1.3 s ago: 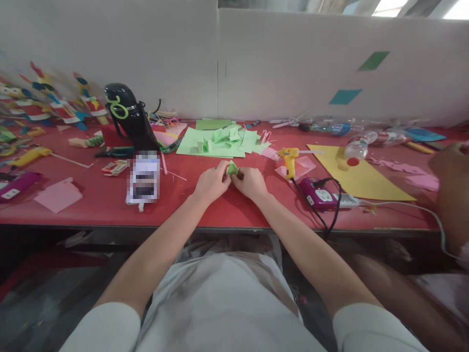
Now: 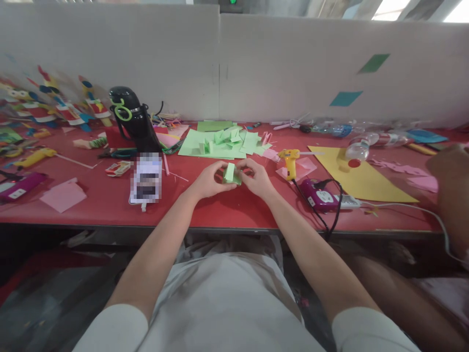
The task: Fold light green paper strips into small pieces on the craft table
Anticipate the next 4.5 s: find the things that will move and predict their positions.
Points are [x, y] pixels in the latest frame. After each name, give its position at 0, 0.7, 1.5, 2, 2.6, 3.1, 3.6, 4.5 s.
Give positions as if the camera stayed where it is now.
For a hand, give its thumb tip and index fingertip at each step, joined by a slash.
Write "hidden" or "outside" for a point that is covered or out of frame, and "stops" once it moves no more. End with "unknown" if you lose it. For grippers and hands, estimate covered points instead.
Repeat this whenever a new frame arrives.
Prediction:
small folded light green paper piece: [232, 174] [235, 175] [233, 182] [234, 183] [235, 182] [237, 186] [238, 184] [238, 174]
left hand: [237, 185]/[233, 171] [227, 175]/[233, 173] [232, 174]/[229, 175] [232, 176]/[232, 178] [233, 179]/[232, 180] [233, 181]/[232, 184] [232, 179]/[230, 183] [233, 175]/[229, 171]
right hand: [236, 171]/[236, 169] [240, 169]/[237, 171] [235, 172]/[232, 174] [233, 172]/[231, 175] [233, 171]/[232, 175] [231, 177]/[231, 180] [234, 172]/[235, 177] [240, 162]/[239, 168]

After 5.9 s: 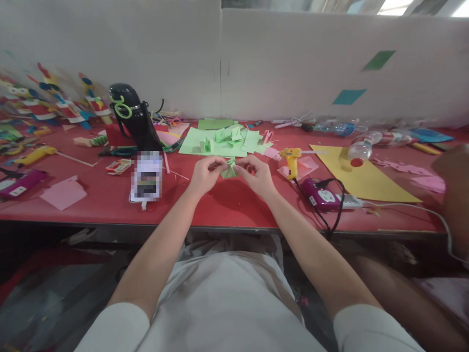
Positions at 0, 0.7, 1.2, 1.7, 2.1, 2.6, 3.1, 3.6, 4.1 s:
right hand: [235, 167]/[236, 167] [234, 168]/[236, 169] [236, 167]/[239, 166] [236, 166]/[236, 162] [239, 157]/[236, 173] [232, 170]/[232, 171] stops

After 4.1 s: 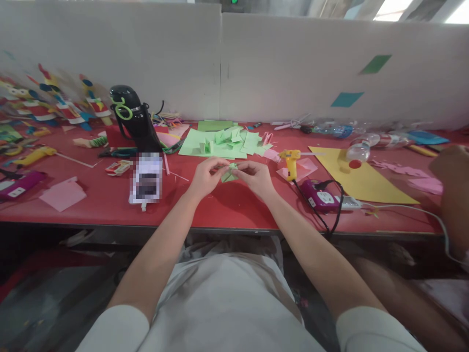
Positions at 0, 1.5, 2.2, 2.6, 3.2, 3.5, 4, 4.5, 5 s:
left hand: [229, 168]/[229, 167] [231, 170]/[227, 167] [229, 170]/[226, 170] [229, 169]/[223, 164] [225, 166]/[223, 166] [225, 177]/[224, 181] [229, 177]/[227, 175] [226, 172]/[226, 168] [224, 170]/[225, 169]

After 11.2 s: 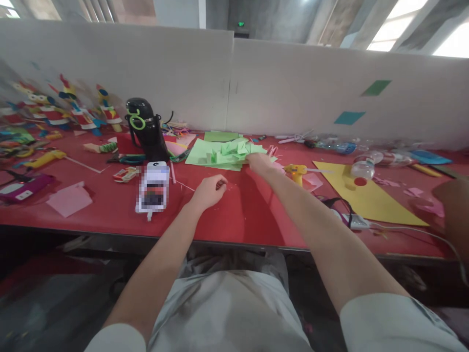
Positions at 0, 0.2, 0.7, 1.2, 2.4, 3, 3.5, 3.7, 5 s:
large light green paper sheet: [217, 156] [219, 152] [221, 138] [216, 141] [239, 168] [225, 169] [239, 180] [240, 190] [244, 197]
left hand: [225, 186]/[228, 185] [226, 186]/[228, 185] [226, 187]/[228, 187] [216, 165]/[214, 165] [211, 160]/[217, 164] [224, 163]/[220, 163] [234, 174]/[231, 171] [228, 173]/[224, 170] [226, 171]/[219, 173]
right hand: [251, 164]/[247, 165] [247, 157]/[248, 158] [249, 139]/[246, 140] [237, 152]/[237, 155] [260, 172]/[259, 166] [242, 190]/[236, 177] [247, 177]/[246, 170] [245, 182]/[246, 175] [244, 184]/[247, 176]

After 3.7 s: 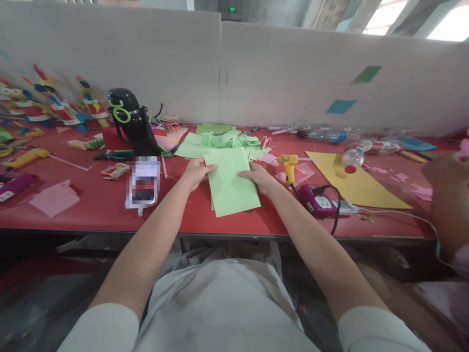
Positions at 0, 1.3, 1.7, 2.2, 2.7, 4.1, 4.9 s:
large light green paper sheet: [232, 182] [237, 189] [237, 188] [237, 189] [229, 186] [230, 192] [229, 185]
left hand: [219, 166]/[216, 162] [218, 164]/[211, 166] [217, 163]/[211, 167] [217, 164]/[211, 167] [213, 163]/[207, 166] [220, 166]/[211, 168] [210, 160]/[204, 164]
right hand: [237, 174]/[238, 167] [236, 176]/[239, 168] [236, 176]/[239, 169] [238, 176]/[240, 169] [242, 167]/[245, 168] [250, 155]/[250, 164] [242, 163]/[246, 173]

